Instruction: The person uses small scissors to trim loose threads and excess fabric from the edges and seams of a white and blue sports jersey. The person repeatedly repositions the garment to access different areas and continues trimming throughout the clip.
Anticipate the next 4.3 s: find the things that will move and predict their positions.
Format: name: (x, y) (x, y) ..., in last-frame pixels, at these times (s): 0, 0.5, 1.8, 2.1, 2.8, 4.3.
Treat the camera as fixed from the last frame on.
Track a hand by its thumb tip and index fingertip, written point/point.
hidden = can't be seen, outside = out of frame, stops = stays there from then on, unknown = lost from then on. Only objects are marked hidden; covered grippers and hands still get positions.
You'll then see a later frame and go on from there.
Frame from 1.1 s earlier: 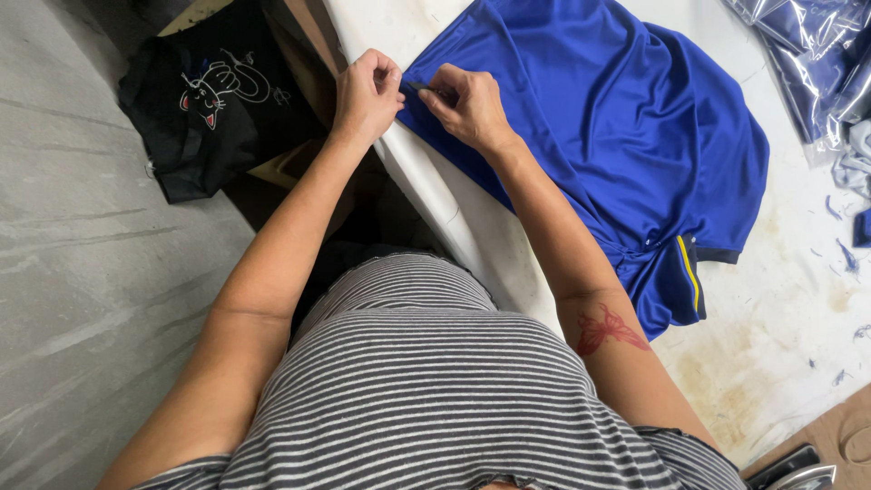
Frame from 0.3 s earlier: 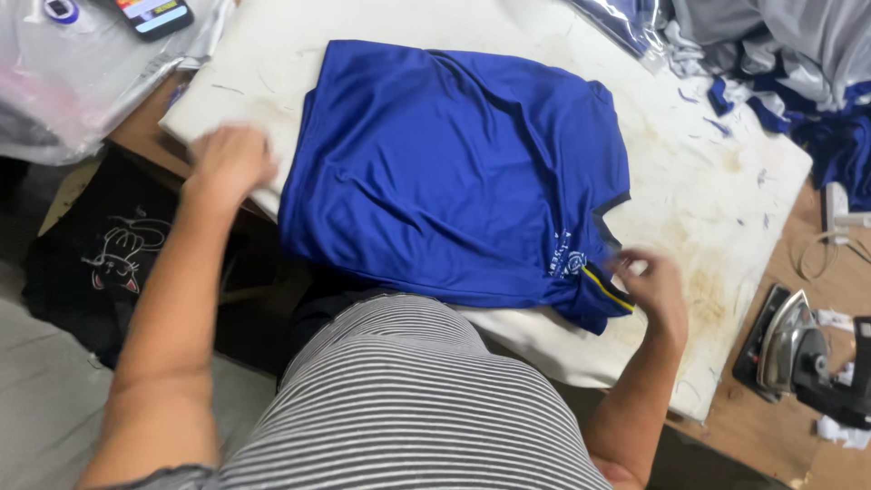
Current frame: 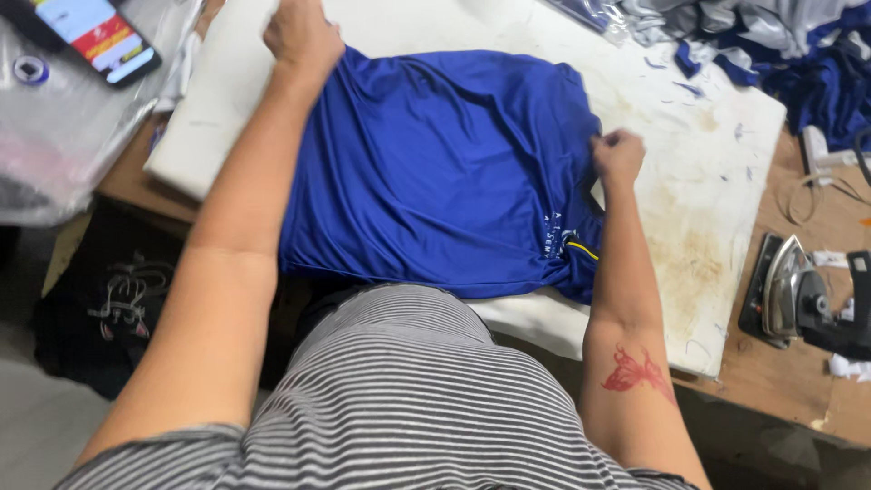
blue sports jersey: (442, 170) (586, 96) (452, 158) (467, 163) hidden (380, 177)
small red thread scissors: hidden hidden (653, 279) (661, 274) (654, 259) (515, 207)
left hand: (339, 8)/outside (261, 28)/outside (377, 153)/(378, 148) (430, 219)/(432, 215) unknown
right hand: (592, 114)/(606, 123) (799, 221)/(800, 230) (597, 223)/(635, 217) (436, 193)/(427, 191) (619, 241)/(646, 228) (507, 206)/(515, 194)

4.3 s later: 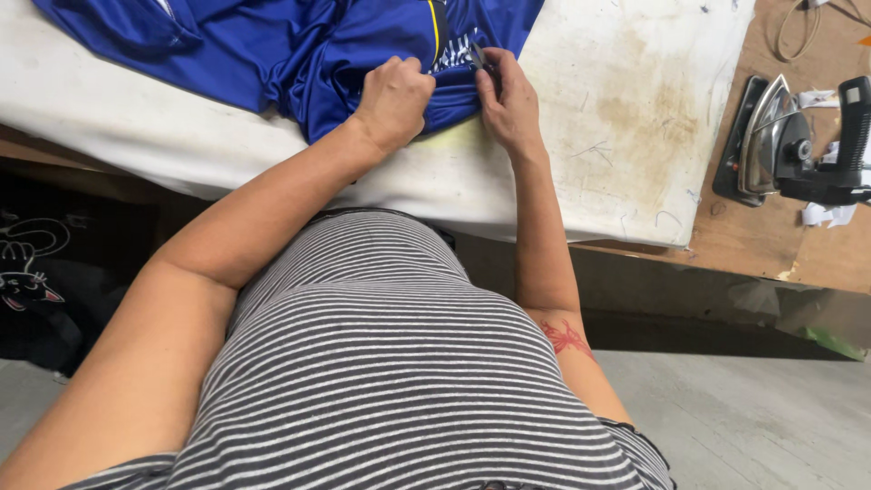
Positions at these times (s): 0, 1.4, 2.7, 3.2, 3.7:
blue sports jersey: (306, 54) (323, 68) hidden hidden outside
small red thread scissors: (485, 64) (556, 119) (616, 106) (616, 106) hidden
left hand: (418, 96)/(424, 93) (126, 61)/(136, 29) unknown
right hand: (475, 71)/(483, 53) (531, 120)/(552, 109) unknown

